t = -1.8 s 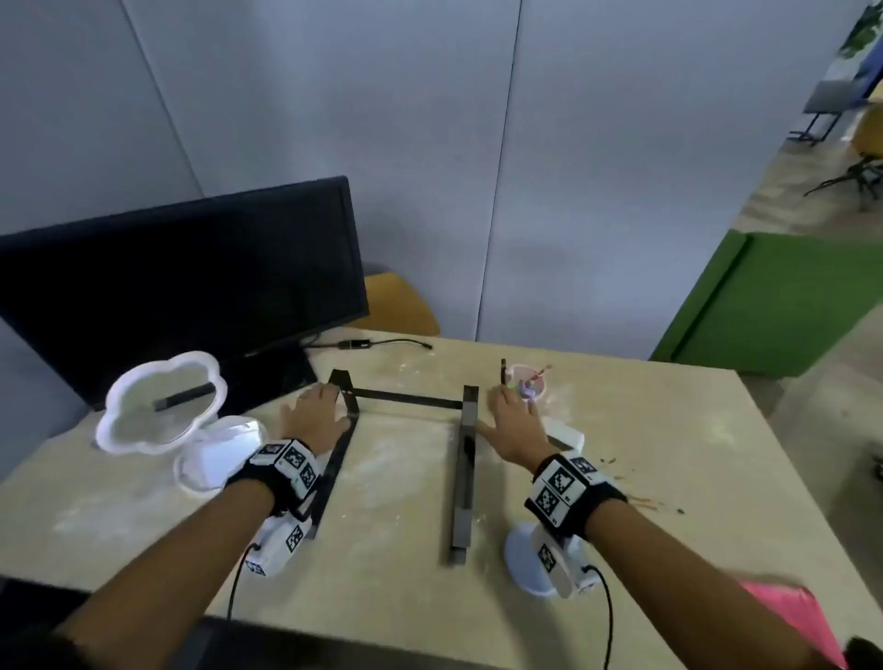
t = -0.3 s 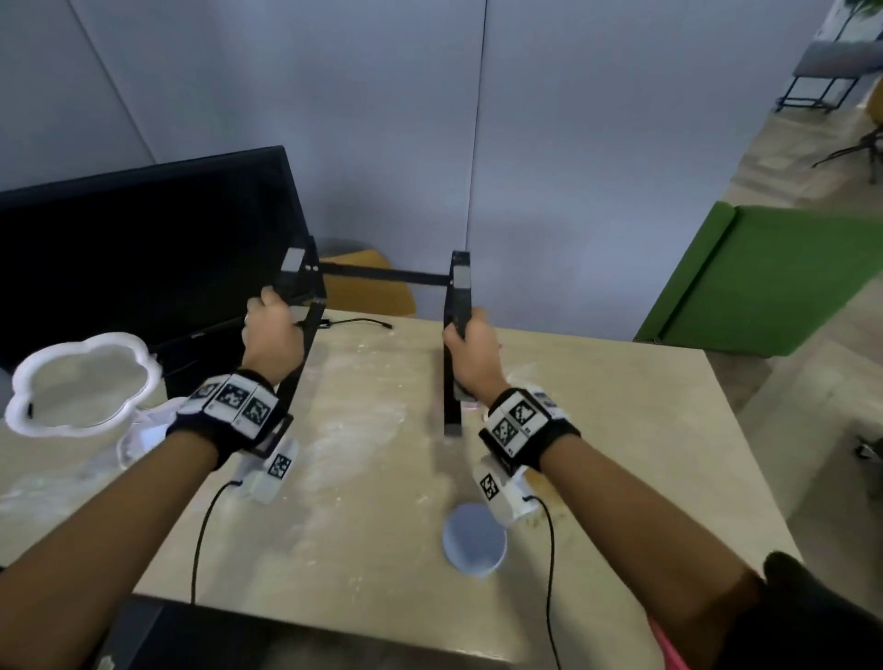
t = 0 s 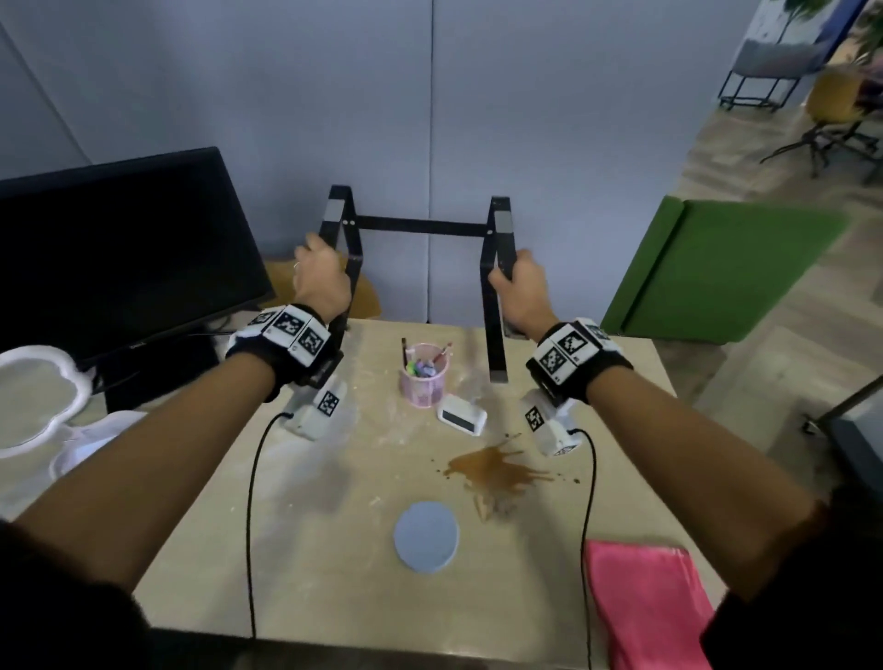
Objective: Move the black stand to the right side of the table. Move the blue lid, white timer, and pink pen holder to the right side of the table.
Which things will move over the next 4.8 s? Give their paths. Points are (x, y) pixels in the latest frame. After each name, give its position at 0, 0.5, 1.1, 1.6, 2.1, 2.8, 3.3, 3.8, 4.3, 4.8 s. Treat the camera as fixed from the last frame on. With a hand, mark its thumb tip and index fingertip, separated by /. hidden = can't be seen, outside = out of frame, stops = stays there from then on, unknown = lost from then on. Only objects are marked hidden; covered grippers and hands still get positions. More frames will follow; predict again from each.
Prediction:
black metal laptop stand: (418, 269) (587, 306) (602, 359) stops
round blue lid: (426, 536) (426, 536) (426, 536) (426, 536) (426, 536) (426, 536) (426, 536) (433, 516) (578, 417) (597, 406)
left hand: (330, 275)/(315, 248) (512, 301)/(502, 272) (546, 361)/(539, 333) (549, 362)/(538, 337) (555, 364)/(542, 340) (481, 476)/(456, 445) (411, 605)/(380, 495) (413, 609)/(383, 492) (432, 522)/(399, 434) (445, 510)/(399, 434)
right hand: (496, 270)/(507, 269) (665, 312)/(676, 316) (673, 370)/(685, 376) (672, 363)/(681, 370) (672, 363)/(681, 369) (572, 452)/(580, 421) (403, 579)/(415, 504) (416, 549)/(429, 492) (561, 431)/(585, 406) (582, 415)/(603, 395)

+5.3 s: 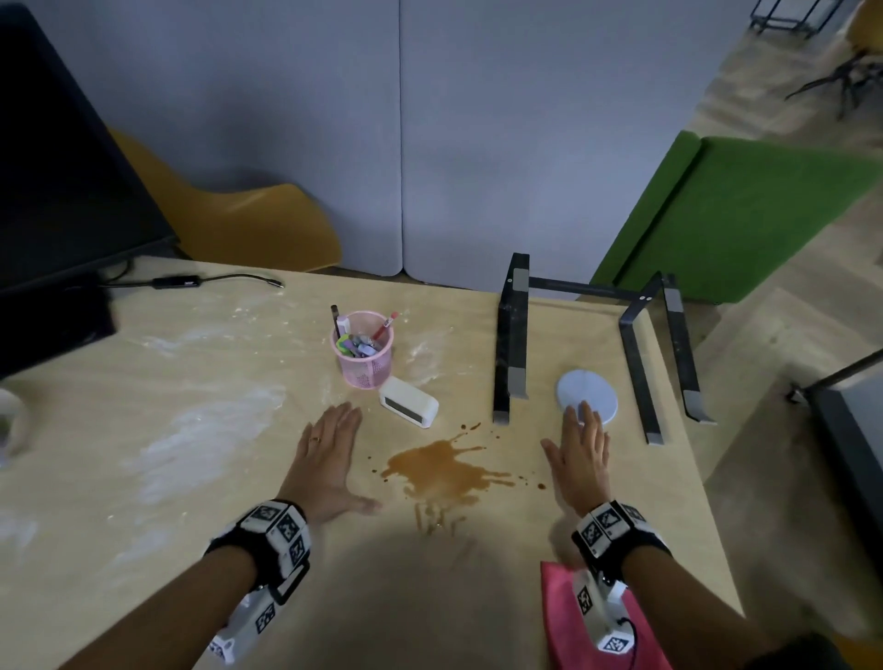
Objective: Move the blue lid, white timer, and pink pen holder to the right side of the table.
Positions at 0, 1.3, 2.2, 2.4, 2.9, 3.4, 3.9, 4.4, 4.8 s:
white digital timer: (408, 402) (572, 438) (630, 446) stops
pink pen holder with pens: (363, 351) (363, 351) (363, 351) (363, 351) (368, 349) (375, 326) (568, 271) (629, 332) (622, 319)
left hand: (386, 507)/(357, 409) (544, 456)/(537, 412) (527, 449)/(520, 427) (443, 438)/(431, 439) (392, 356)/(324, 318) (399, 324)/(345, 282) (593, 288)/(549, 207) (656, 348)/(613, 271) (578, 447)/(558, 389)
right hand: (546, 438)/(570, 411) (567, 448)/(574, 434) (599, 483)/(678, 461) (593, 481)/(659, 476) (595, 482)/(657, 479) (596, 484)/(658, 480) (627, 446)/(645, 437) (602, 342)/(653, 289) (590, 320)/(635, 292)

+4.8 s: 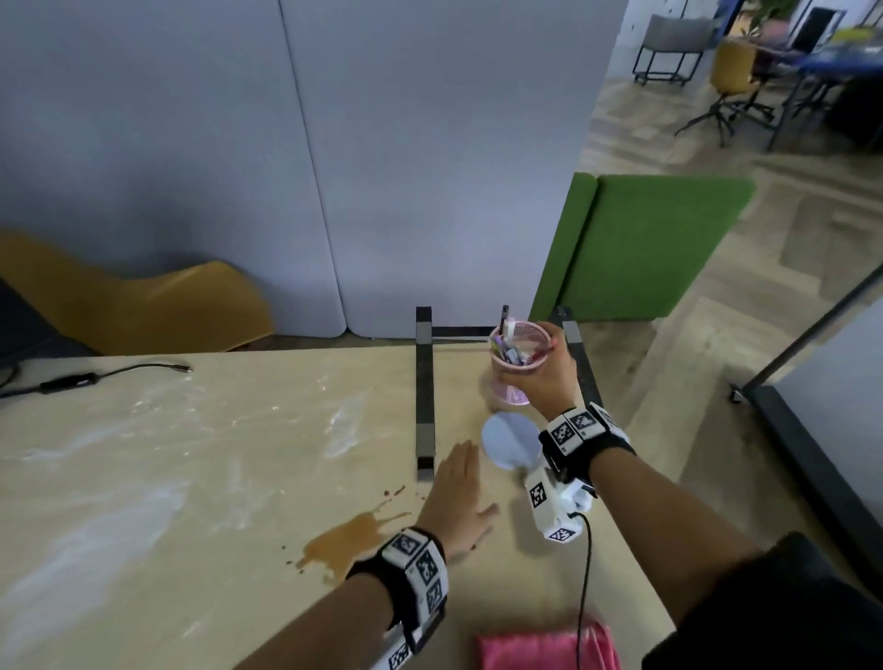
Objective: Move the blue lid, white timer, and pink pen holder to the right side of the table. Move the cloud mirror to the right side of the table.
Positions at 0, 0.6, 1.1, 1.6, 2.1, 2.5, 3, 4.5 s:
pink pen holder with pens: (519, 362) (498, 364) stops
cloud-shaped mirror with tray base: outside outside outside outside outside outside outside (362, 319)
left hand: (498, 500)/(474, 440) (480, 504)/(461, 455) (454, 506)/(454, 466) (110, 625)/(135, 589) outside outside outside (237, 556)/(228, 459)
right hand: (491, 366)/(531, 332) (469, 369)/(512, 346) (492, 399)/(520, 369) (339, 512)/(373, 456) outside outside outside (315, 319)/(338, 320)

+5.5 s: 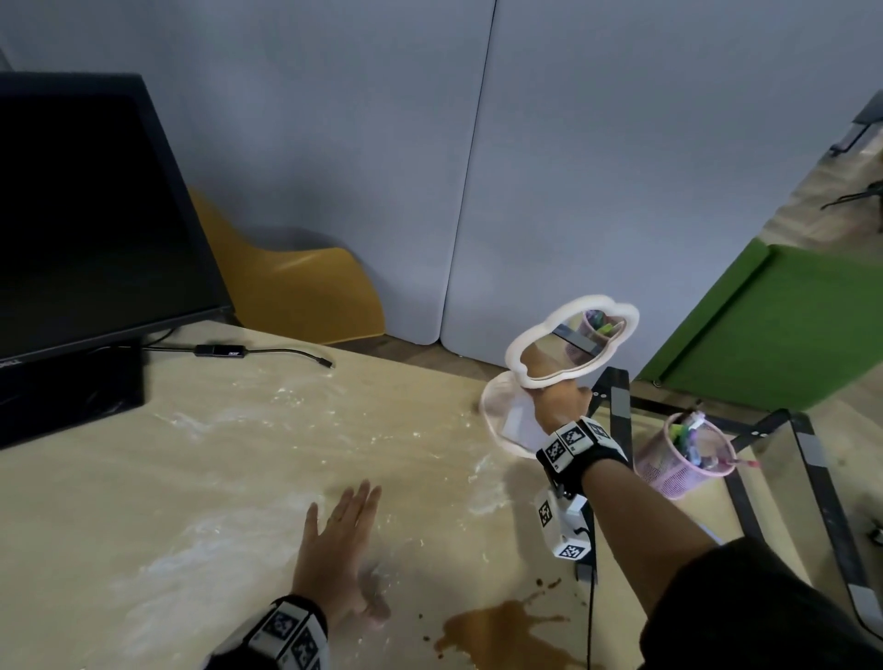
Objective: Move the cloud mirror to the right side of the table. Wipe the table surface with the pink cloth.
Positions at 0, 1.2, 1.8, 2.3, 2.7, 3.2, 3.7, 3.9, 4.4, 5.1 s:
pink cloth: outside outside outside outside outside outside (566, 652) (502, 634) (506, 654) outside
left hand: outside/(361, 509) outside outside outside outside/(352, 617) outside/(339, 626) stops
right hand: (532, 383)/(546, 375) outside outside outside outside (608, 652)/(635, 623) (517, 596)/(535, 560) (451, 594)/(452, 551) (459, 655)/(446, 608) outside/(483, 626)

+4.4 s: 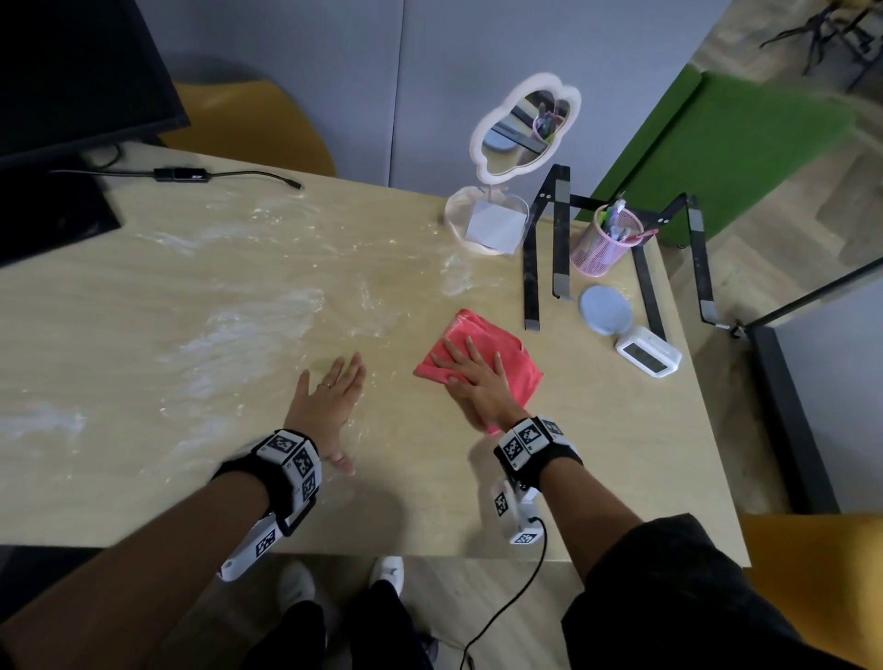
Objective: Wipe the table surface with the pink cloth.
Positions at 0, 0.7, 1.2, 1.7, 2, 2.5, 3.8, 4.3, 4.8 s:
pink cloth: (480, 365) (476, 405) (427, 391) (504, 374) (438, 379) (477, 362) (478, 279) (455, 269) (442, 260)
left hand: (354, 475)/(361, 364) (350, 469)/(359, 364) (351, 471)/(359, 364) (351, 470)/(361, 363) (354, 470)/(360, 363) (344, 436)/(329, 328) (329, 384)/(326, 284) (331, 384)/(327, 283) (333, 382)/(330, 278)
right hand: (448, 369)/(435, 349) (435, 383)/(462, 357) (424, 368)/(416, 348) (485, 344)/(484, 315) (397, 382)/(380, 350) (512, 351)/(498, 345) (440, 257)/(463, 246) (416, 247)/(441, 234) (404, 235)/(438, 229)

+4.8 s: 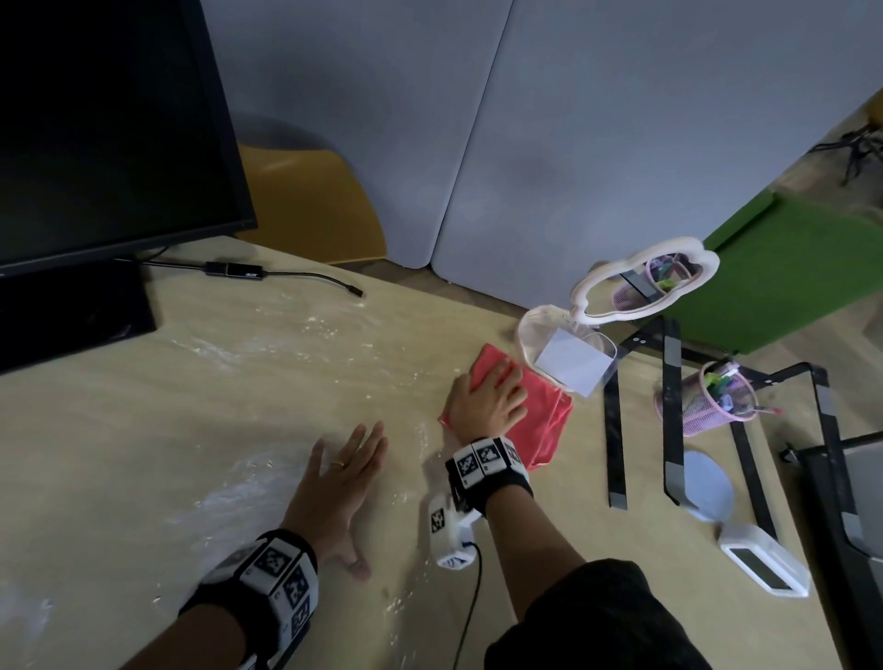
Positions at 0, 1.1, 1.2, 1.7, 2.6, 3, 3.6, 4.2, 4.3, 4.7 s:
pink cloth: (516, 406) (469, 416) (491, 411) (500, 417) (458, 454) (442, 538) (399, 665) outside outside (386, 667)
left hand: (376, 573)/(389, 430) (374, 570)/(382, 425) (375, 571)/(376, 424) (340, 541)/(329, 407) (337, 550)/(330, 411) (330, 550)/(331, 417) (272, 555)/(295, 507) (165, 546)/(170, 485) (151, 538)/(150, 469) (141, 510)/(132, 439)
right hand: (475, 370)/(511, 363) (469, 386)/(457, 366) (510, 392)/(494, 378) (469, 393)/(482, 371) (424, 476)/(416, 434) (398, 567)/(393, 515) outside/(351, 617) outside/(402, 653) outside/(395, 638) (325, 637)/(383, 600)

